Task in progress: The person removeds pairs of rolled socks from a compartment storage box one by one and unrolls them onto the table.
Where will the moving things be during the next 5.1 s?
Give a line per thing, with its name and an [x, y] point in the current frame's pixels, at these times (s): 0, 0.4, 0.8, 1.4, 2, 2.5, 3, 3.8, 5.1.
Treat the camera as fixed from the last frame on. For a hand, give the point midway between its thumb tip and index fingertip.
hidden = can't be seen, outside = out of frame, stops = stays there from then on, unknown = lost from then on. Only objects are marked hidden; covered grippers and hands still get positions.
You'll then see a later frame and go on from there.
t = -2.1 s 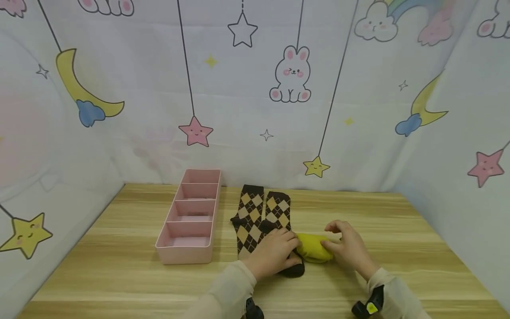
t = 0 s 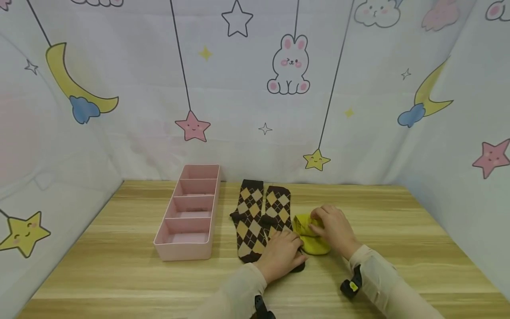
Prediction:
yellow sock with bear design: [306, 230] [306, 229] [306, 228] [305, 223] [304, 222] [304, 220] [304, 219] [303, 219] hidden
right hand: [306, 221] [306, 223] [305, 223] [305, 213] [304, 205] [304, 209] [302, 208] [303, 200] [301, 192]

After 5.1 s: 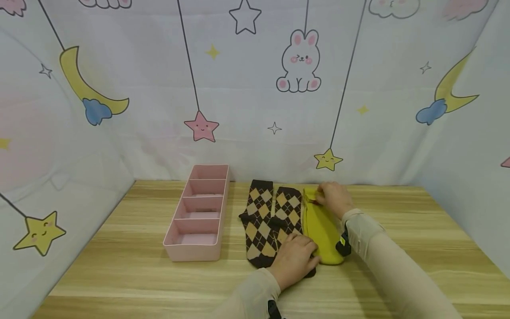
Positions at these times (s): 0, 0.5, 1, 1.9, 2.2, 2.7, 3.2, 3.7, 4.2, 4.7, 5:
yellow sock with bear design: [322, 229] [321, 229] [322, 229] [320, 226] [319, 226] [319, 226] [320, 225] [321, 222] [326, 215] [344, 220] [351, 226]
left hand: [313, 250] [312, 252] [312, 252] [312, 252] [312, 253] [313, 255] [315, 257] [316, 251] [321, 245] [336, 251] [345, 258]
right hand: [312, 193] [310, 196] [310, 193] [311, 184] [311, 184] [312, 183] [316, 185] [316, 185] [327, 179] [344, 184] [350, 189]

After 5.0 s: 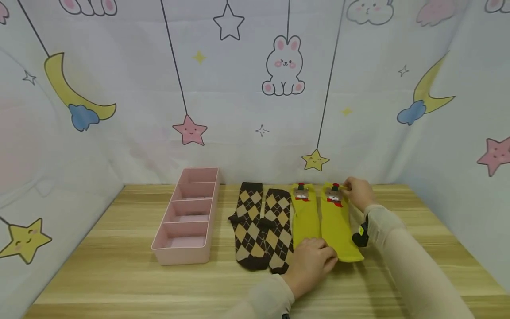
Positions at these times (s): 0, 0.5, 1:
yellow sock with bear design: [338, 224] [338, 231] [337, 235]
left hand: [331, 255] [333, 266] [330, 266]

